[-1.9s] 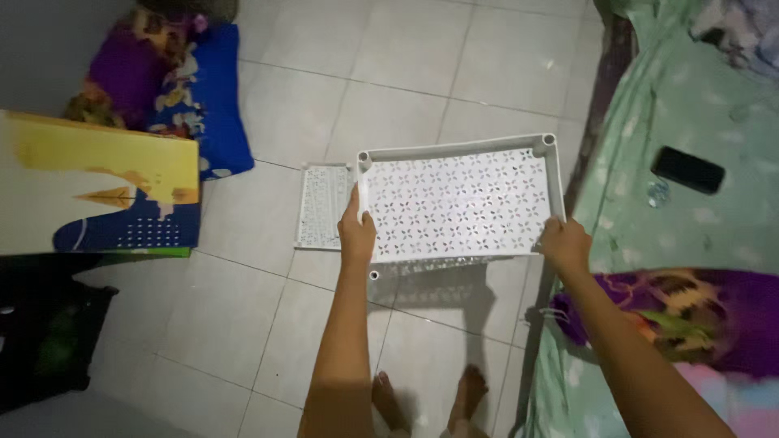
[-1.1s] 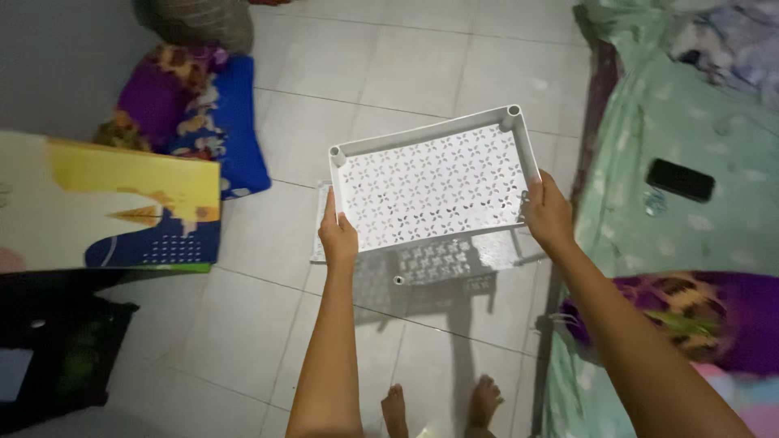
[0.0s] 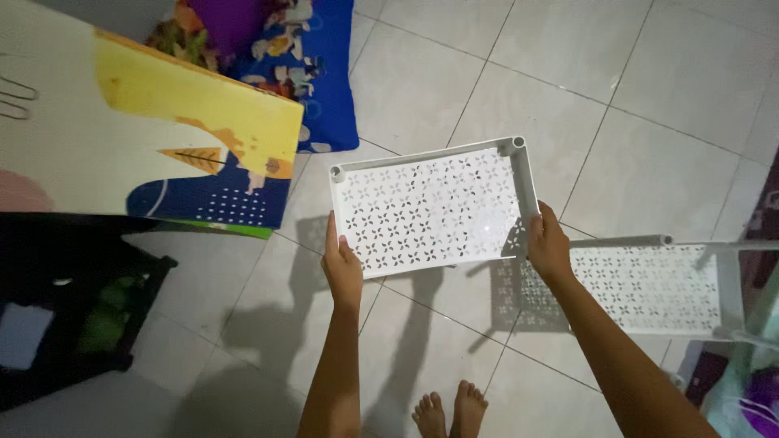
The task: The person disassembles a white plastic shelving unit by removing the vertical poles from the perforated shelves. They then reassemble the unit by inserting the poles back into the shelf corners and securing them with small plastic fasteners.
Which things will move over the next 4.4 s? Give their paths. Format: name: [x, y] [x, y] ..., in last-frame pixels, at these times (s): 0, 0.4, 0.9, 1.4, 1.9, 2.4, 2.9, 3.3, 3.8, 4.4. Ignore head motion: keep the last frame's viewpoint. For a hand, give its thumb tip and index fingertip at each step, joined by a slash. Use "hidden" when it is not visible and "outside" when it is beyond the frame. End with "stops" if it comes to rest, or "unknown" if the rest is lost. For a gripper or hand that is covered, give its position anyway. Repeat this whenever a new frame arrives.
white perforated shelf tray: [432, 209] [455, 211] [458, 210] [440, 207] stops
white plastic shelving unit: [639, 290] [639, 290] [639, 290] [639, 290] [639, 290] [639, 290] [639, 290] [639, 290] [639, 290] [631, 215]
white plastic pole: [578, 376] [578, 376] [578, 376] [578, 376] [578, 376] [578, 376] [578, 376] [578, 376] [584, 315] [601, 250]
left hand: [345, 242]/[332, 215] [389, 227]/[382, 211] [404, 227]/[397, 212] [441, 229]/[429, 208] [522, 235]/[517, 196] [562, 309]/[571, 265] [538, 351]/[541, 294] [533, 311]/[537, 285] [532, 299]/[541, 284] [553, 246]/[555, 234]
right hand: [537, 212]/[537, 200] [532, 220]/[534, 211] [518, 215]/[519, 209] [504, 217]/[516, 202] [547, 219]/[561, 188] [715, 335]/[747, 296] [608, 362]/[621, 319] [556, 334]/[560, 301] [549, 309]/[544, 294] [567, 255]/[561, 249]

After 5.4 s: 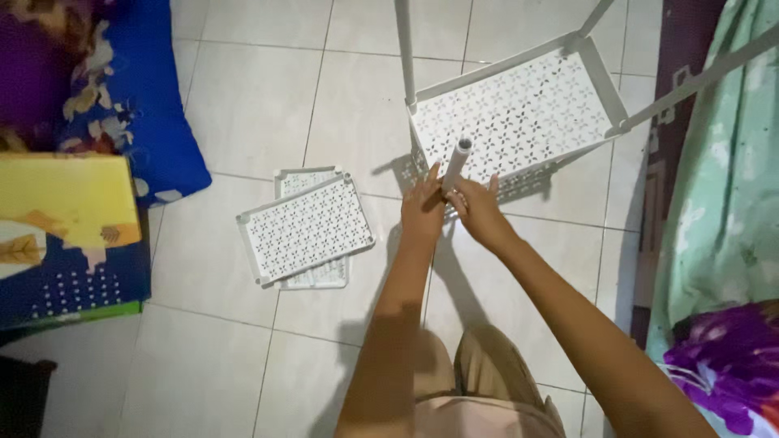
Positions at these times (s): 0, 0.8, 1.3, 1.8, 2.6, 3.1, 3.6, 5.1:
white plastic shelving unit: [514, 119] [517, 109] [517, 108] [521, 91] [521, 79] [513, 62] [509, 65] [537, 71]
white plastic pole: [456, 167] [467, 144] [458, 131] [451, 69] [467, 69] [493, 31] [497, 59] [496, 39]
left hand: [440, 192]/[440, 176] [444, 193]/[449, 180] [439, 180]/[443, 176] [447, 160]/[455, 152] [445, 140]/[438, 125] [467, 164]/[473, 155] [471, 148]/[471, 153] [486, 145]/[473, 139]
right hand: [449, 196]/[444, 192] [451, 192]/[449, 179] [446, 188]/[449, 177] [450, 160]/[447, 149] [441, 138]/[456, 161] [460, 129]/[465, 153] [459, 135]/[466, 156] [459, 121]/[464, 149]

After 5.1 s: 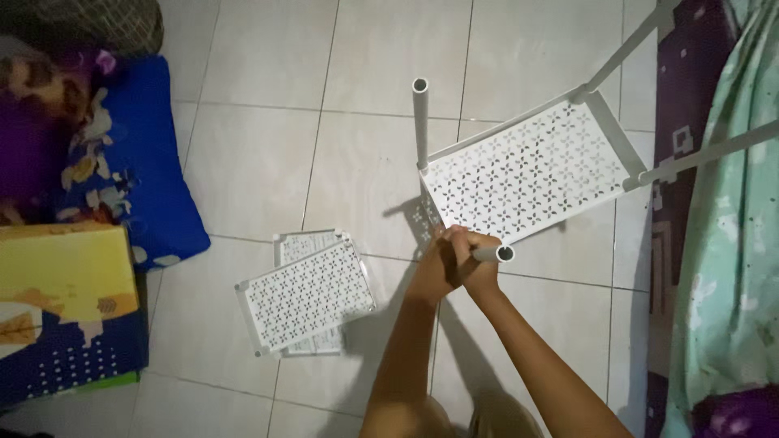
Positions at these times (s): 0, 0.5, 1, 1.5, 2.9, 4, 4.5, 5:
white plastic shelving unit: [529, 173] [517, 154] [513, 154] [521, 164] [544, 163] [539, 178] stops
white plastic pole: [487, 254] [499, 244] [489, 242] [469, 244] [529, 160] [420, 193] [250, 244] [294, 269]
left hand: [481, 253]/[468, 242] [471, 250]/[477, 234] [476, 241]/[465, 245] [457, 249]/[470, 232] [471, 249]/[469, 205] [428, 238]/[401, 198] [319, 286]/[282, 264] [329, 292]/[306, 282]
right hand: [453, 230]/[460, 257] [456, 238]/[468, 260] [460, 223]/[463, 248] [430, 239]/[447, 254] [491, 163]/[492, 203] [409, 221]/[412, 210] [312, 280]/[302, 255] [344, 300]/[333, 282]

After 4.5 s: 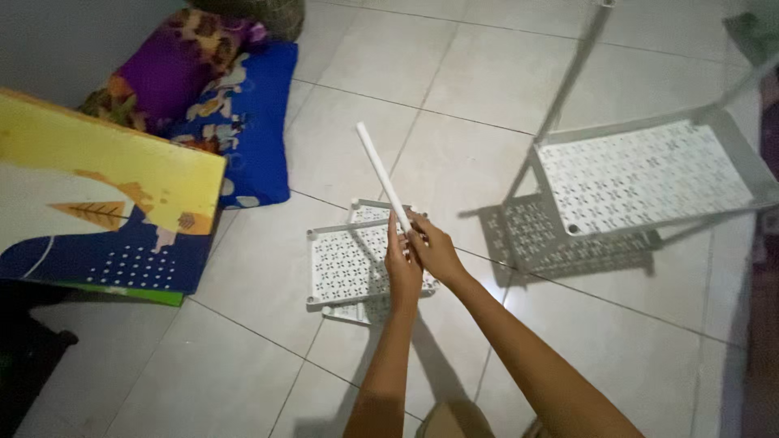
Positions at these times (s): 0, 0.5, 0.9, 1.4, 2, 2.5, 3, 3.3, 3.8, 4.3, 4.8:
white plastic shelving unit: [645, 176] [645, 176] [645, 176] [645, 176] [627, 183] [607, 192] [617, 189] [612, 203] [611, 208] [620, 215] [608, 223]
white plastic pole: [385, 180] [380, 243] [389, 236] [405, 225] stops
white plastic pole: [572, 71] [572, 71] [572, 71] [572, 71] [541, 111] [532, 134] [541, 130] [539, 131] [539, 131] [541, 133] [535, 133]
left hand: [415, 240]/[392, 213] [398, 275]/[379, 263] [408, 268]/[392, 253] [505, 175]/[488, 147] [502, 156]/[515, 161] [492, 192]/[502, 194] [510, 203]/[505, 204] [500, 205]/[501, 209] [505, 208]/[501, 207] [505, 209]/[502, 207] [497, 209]/[491, 208]
right hand: [411, 234]/[406, 214] [409, 286]/[402, 270] [414, 277]/[410, 263] [518, 190]/[522, 159] [510, 157]/[507, 148] [488, 157]/[499, 181] [486, 165]/[498, 184] [501, 149]/[503, 182] [504, 153]/[507, 177] [485, 164]/[505, 184] [496, 152]/[502, 183]

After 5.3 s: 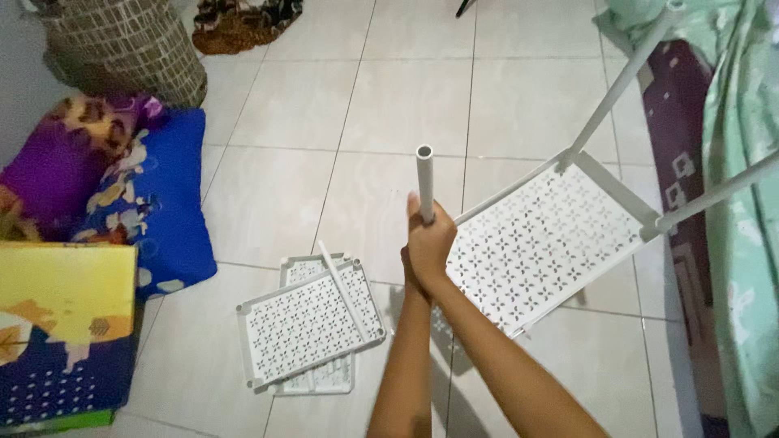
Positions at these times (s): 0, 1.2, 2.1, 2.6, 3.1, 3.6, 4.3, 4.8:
white plastic shelving unit: [544, 246] [569, 244] [571, 249] [563, 257] [556, 251] [562, 253] [564, 262] [568, 278]
white plastic pole: [426, 195] [451, 180] [448, 182] [455, 176] [441, 177] [435, 172] [401, 156] [365, 222]
left hand: [437, 241]/[435, 235] [459, 241]/[451, 235] [449, 231]/[446, 230] [452, 235]/[448, 227] [448, 235]/[444, 231] [448, 240]/[447, 240] [451, 244]/[443, 238] [354, 247]/[356, 230]
right hand: [411, 200]/[418, 231] [426, 185]/[434, 225] [414, 211]/[440, 223] [424, 200]/[429, 221] [420, 195]/[429, 215] [413, 217]/[440, 218] [404, 198]/[417, 216] [364, 251]/[361, 229]

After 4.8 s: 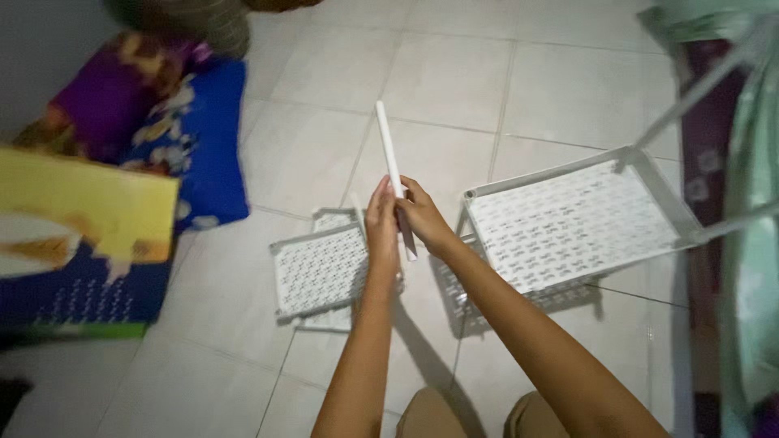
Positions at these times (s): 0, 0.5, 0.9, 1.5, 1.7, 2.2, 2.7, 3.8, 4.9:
white plastic shelving unit: [578, 225] [578, 225] [578, 225] [578, 225] [578, 225] [578, 225] [578, 225] [515, 232] [478, 188]
white plastic pole: [394, 179] [333, 254] [341, 278] [333, 277] stops
white plastic pole: [742, 221] [742, 221] [742, 221] [742, 221] [742, 221] [742, 221] hidden [670, 205] [626, 181]
left hand: [389, 190]/[390, 179] [340, 269]/[325, 260] [351, 282]/[334, 277] [382, 184]/[360, 169] [439, 162]/[417, 135] [703, 200]/[680, 146] outside [622, 264]/[623, 224] [565, 238]/[559, 231]
right hand: [396, 197]/[394, 179] [361, 300]/[359, 276] [378, 304]/[369, 284] [380, 223]/[390, 181] [434, 192]/[461, 139] [679, 212]/[762, 151] outside [637, 234]/[634, 234] [600, 176]/[599, 213]

